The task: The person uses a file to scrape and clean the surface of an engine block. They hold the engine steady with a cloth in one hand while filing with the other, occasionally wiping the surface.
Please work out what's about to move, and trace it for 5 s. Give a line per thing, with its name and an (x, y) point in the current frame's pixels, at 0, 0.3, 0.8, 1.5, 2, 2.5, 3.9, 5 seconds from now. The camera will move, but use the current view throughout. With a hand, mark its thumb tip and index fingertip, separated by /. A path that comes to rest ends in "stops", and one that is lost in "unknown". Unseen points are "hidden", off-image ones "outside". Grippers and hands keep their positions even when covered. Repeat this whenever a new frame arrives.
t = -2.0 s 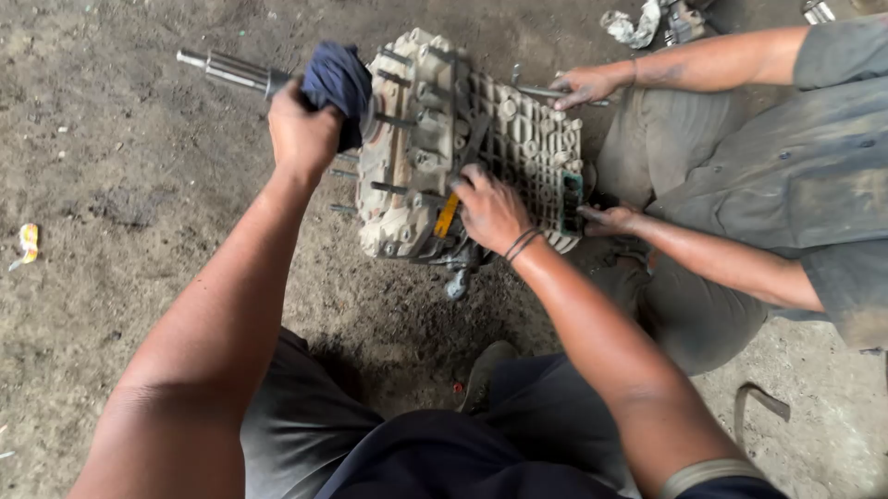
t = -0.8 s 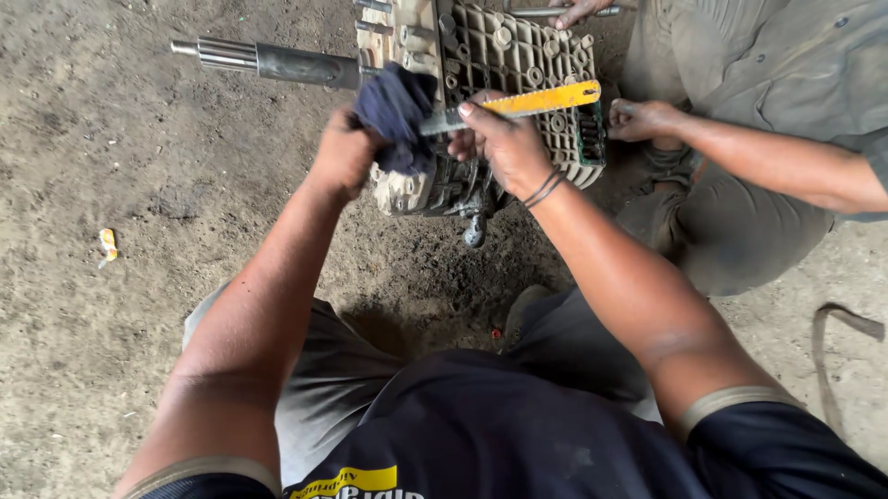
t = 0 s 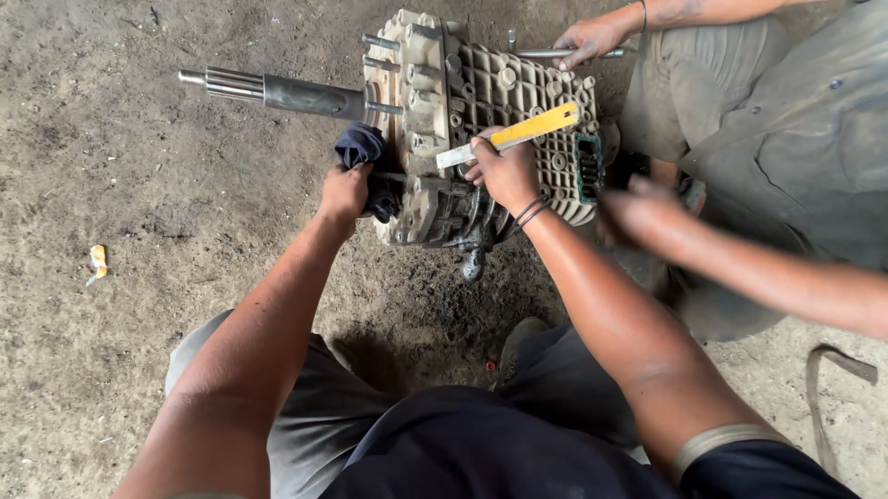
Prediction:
yellow and silver hacksaw blade: (508, 136) (515, 134) (517, 122) (487, 146) (525, 149) (515, 143) (519, 142) (524, 136)
left hand: (366, 165)/(363, 167) (365, 160)/(365, 162) (373, 170)/(358, 168) (374, 175)/(352, 170) (381, 175)/(341, 181) (376, 178)/(348, 187) (383, 166)/(366, 176) (383, 170)/(363, 187)
right hand: (476, 139)/(472, 142) (486, 135)/(481, 138) (484, 129)/(482, 128) (457, 149)/(452, 147) (489, 142)/(484, 145) (483, 146)/(479, 145) (479, 137)/(472, 136) (491, 131)/(482, 132)

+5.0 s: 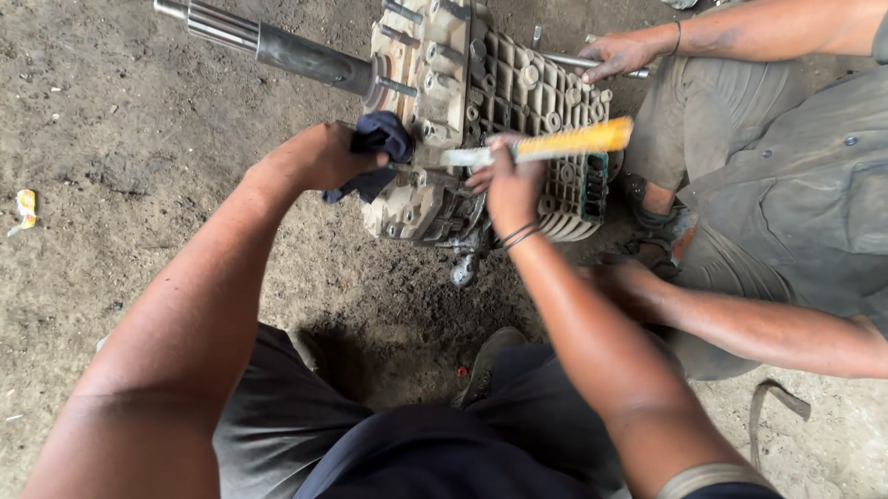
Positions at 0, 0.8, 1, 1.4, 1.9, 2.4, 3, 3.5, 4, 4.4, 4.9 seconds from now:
yellow and silver hacksaw blade: (538, 147) (549, 133) (513, 143) (547, 132) (538, 135) (523, 145) (560, 144) (536, 168) (529, 169) (518, 179) (519, 176)
left hand: (382, 163)/(356, 177) (384, 175)/(340, 176) (385, 178)/(348, 174) (385, 174)/(351, 170) (386, 174)/(352, 164) (386, 174)/(352, 170) (393, 177)/(359, 170) (392, 175)/(358, 175) stops
right hand: (504, 136)/(493, 136) (500, 129)/(494, 131) (478, 144)/(474, 143) (498, 131)/(492, 133) (497, 138)/(488, 139) (487, 143)/(478, 141) (513, 137)/(509, 126) (481, 153)/(477, 141) (478, 151)/(476, 144) (470, 152)/(468, 145) (469, 156)/(467, 151)

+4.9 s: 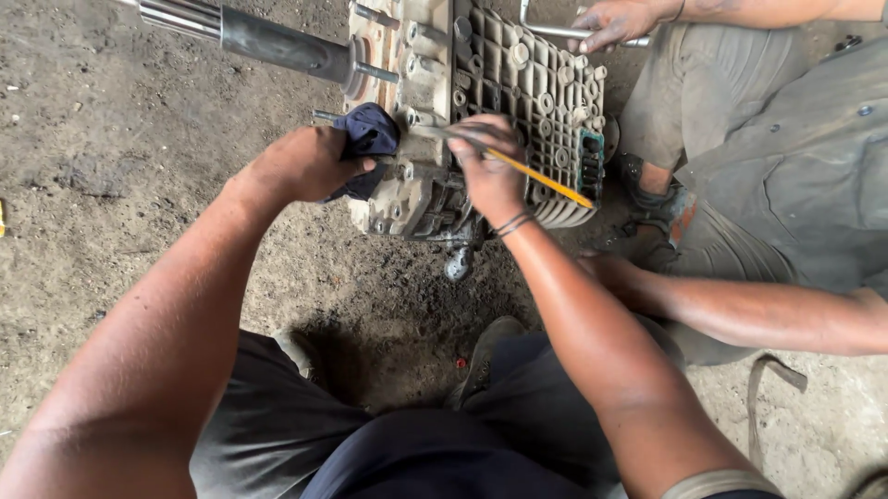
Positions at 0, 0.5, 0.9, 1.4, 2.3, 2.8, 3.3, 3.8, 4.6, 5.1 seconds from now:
yellow and silver hacksaw blade: (511, 161) (505, 180) (478, 162) (553, 87) (550, 90) (545, 85) (545, 81) (526, 83) (517, 91) (514, 95)
right hand: (457, 140)/(454, 136) (452, 141)/(450, 138) (439, 149)/(435, 142) (484, 118)/(485, 116) (488, 113)/(485, 116) (482, 116)/(477, 121) (479, 115)/(473, 122) (473, 122)/(469, 127) (480, 124)/(476, 128) (477, 127)/(473, 134)

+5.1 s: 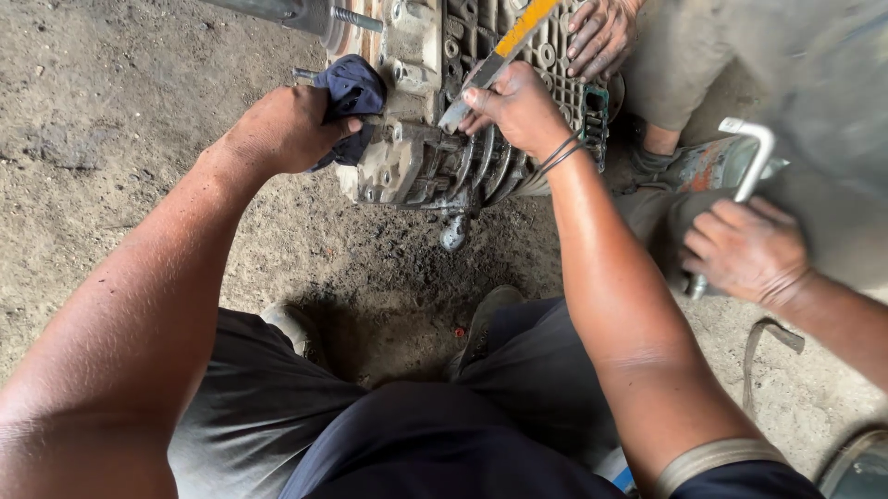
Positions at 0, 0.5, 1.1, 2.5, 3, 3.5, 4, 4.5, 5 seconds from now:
yellow and silver hacksaw blade: (508, 47) (510, 49) (511, 47) (540, 136) (542, 136) (531, 123) (546, 117) (545, 108) (548, 115)
right hand: (468, 85)/(464, 93) (469, 89)/(464, 96) (472, 88)/(468, 95) (478, 130)/(466, 139) (480, 135)/(468, 142) (481, 116)/(468, 123) (480, 121)/(471, 127) (486, 115)/(479, 125) (480, 119)/(470, 125)

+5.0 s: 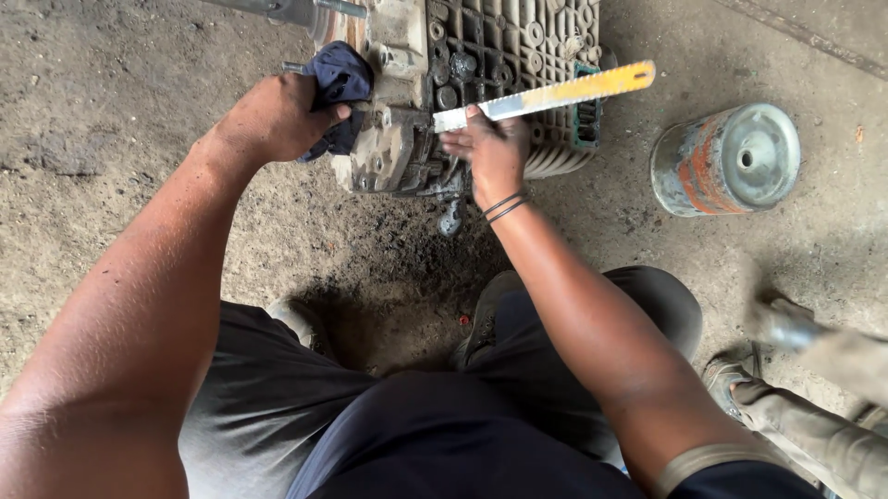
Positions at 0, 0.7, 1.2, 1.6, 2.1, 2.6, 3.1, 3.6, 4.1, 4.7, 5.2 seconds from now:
yellow and silver hacksaw blade: (544, 98) (540, 56) (531, 35) (530, 38) (501, 39) (488, 36) (492, 33) (511, 38) outside outside (401, 3)
dark blue cloth: (340, 86) (342, 88) (341, 88) (345, 90) (346, 87) (345, 91) (347, 89) (346, 88) (355, 84) (364, 81) (368, 80)
left hand: (344, 111)/(313, 116) (344, 115)/(308, 123) (346, 113)/(308, 123) (346, 115)/(313, 123) (351, 113)/(315, 124) (352, 112)/(317, 121) (353, 108)/(322, 120) (350, 113)/(317, 123) (362, 108)/(327, 115) (370, 106)/(345, 116) (374, 108)/(347, 113)
right hand: (476, 105)/(466, 112) (462, 83)/(456, 89) (467, 87)/(461, 91) (468, 81)/(463, 85) (461, 82)/(458, 88) (452, 85)/(451, 94) (465, 77)/(462, 90) (469, 64)/(462, 74) (436, 54)/(446, 66) (433, 57)/(450, 62) (440, 62)/(450, 76)

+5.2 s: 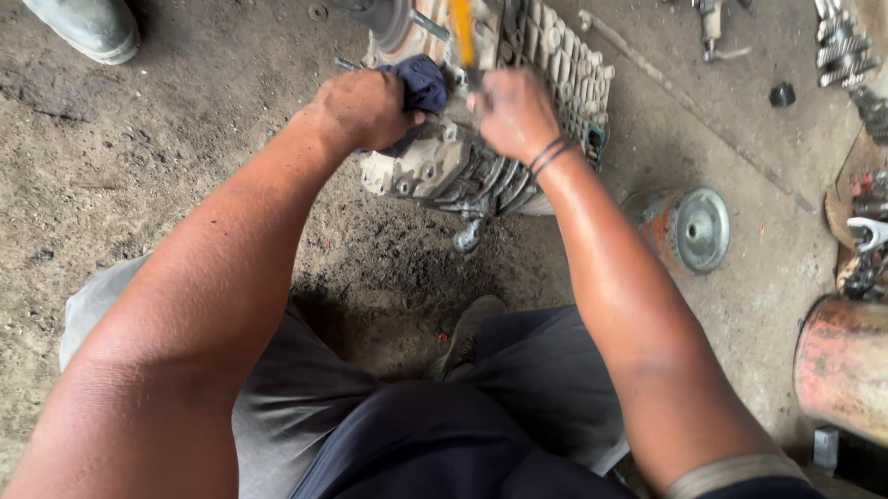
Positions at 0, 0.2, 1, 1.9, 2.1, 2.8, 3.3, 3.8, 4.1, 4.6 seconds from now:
yellow and silver hacksaw blade: (463, 33) (469, 23) (484, 22) (553, 22) (554, 62) (574, 45) (568, 66) (557, 70) (566, 87) (564, 96)
dark blue cloth: (419, 91) (419, 94) (418, 89) (415, 93) (417, 91) (419, 93) (415, 94) (417, 89) (415, 94) outside
left hand: (421, 119)/(387, 116) (421, 122)/(388, 115) (422, 119)/(387, 118) (419, 119)/(383, 118) (418, 118)/(386, 116) (420, 120)/(387, 120) (420, 121)/(386, 119) (418, 116)/(386, 112) (416, 121)/(385, 111) outside
right hand: (483, 94)/(489, 109) (489, 86)/(487, 98) (483, 89)/(495, 101) (489, 92)/(488, 101) (482, 104)/(480, 110) (497, 87)/(497, 92) (495, 99)/(494, 104) (470, 95)/(468, 100) (487, 110)/(485, 120) (481, 120)/(479, 127)

